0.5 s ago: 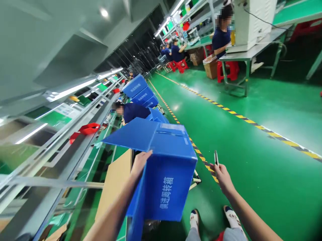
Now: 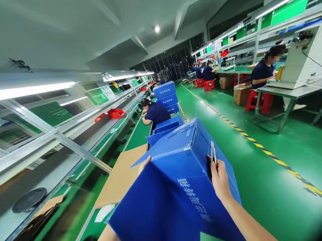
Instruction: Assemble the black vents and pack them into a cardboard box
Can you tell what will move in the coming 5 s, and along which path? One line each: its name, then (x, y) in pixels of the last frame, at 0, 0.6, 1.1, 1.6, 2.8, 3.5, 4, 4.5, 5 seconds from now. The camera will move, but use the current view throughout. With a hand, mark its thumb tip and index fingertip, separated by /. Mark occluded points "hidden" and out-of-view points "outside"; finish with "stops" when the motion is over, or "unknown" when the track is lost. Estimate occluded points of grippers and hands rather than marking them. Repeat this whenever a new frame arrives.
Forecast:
blue corrugated plastic box: (179, 184) (169, 175) (173, 185) (176, 187) hidden hidden hidden (184, 178) (185, 174)
silver utility knife: (213, 154) (176, 171) (174, 159) (175, 160) (236, 206) (232, 202) (232, 206) (234, 221) (209, 162)
right hand: (212, 163)/(210, 160) (176, 178)/(178, 174) (179, 161)/(176, 157) (185, 166)/(178, 160) (249, 215)/(239, 208) (236, 206)/(231, 208) (235, 208)/(231, 211) (237, 221)/(234, 227) (210, 163)/(207, 164)

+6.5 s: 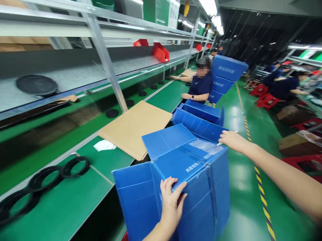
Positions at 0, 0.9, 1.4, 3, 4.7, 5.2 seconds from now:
blue corrugated plastic box: (184, 184) (183, 187) (183, 186) (203, 216) (219, 226) (214, 220)
silver utility knife: (220, 143) (86, 178) hidden hidden outside hidden
left hand: (183, 192)/(186, 185) (98, 177)/(104, 180) (119, 162)/(105, 158) (197, 179)/(195, 170) (255, 233)/(236, 235) outside
right hand: (222, 144)/(221, 147) (209, 191)/(213, 185) (218, 188)/(215, 188) (220, 214)/(211, 211) (227, 205)/(217, 202) (204, 240)/(203, 236)

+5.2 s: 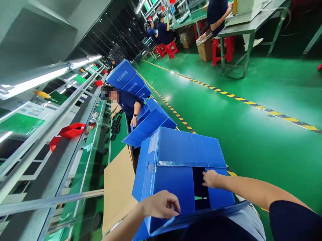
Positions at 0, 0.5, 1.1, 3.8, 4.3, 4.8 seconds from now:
blue corrugated plastic box: (181, 177) (197, 164) (251, 179) hidden hidden hidden
left hand: (179, 216)/(179, 214) (206, 194)/(201, 186) (229, 198)/(219, 192) unknown
right hand: (203, 184)/(203, 182) (223, 185)/(224, 185) (286, 204)/(294, 205) unknown

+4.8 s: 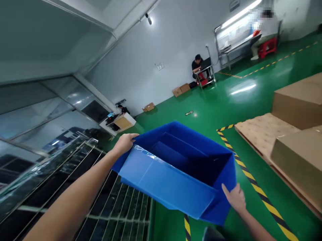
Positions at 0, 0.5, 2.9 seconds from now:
blue corrugated plastic box: (176, 171) (174, 126) (211, 54)
left hand: (134, 142)/(139, 137) (152, 107)/(155, 108) (203, 59)/(203, 60)

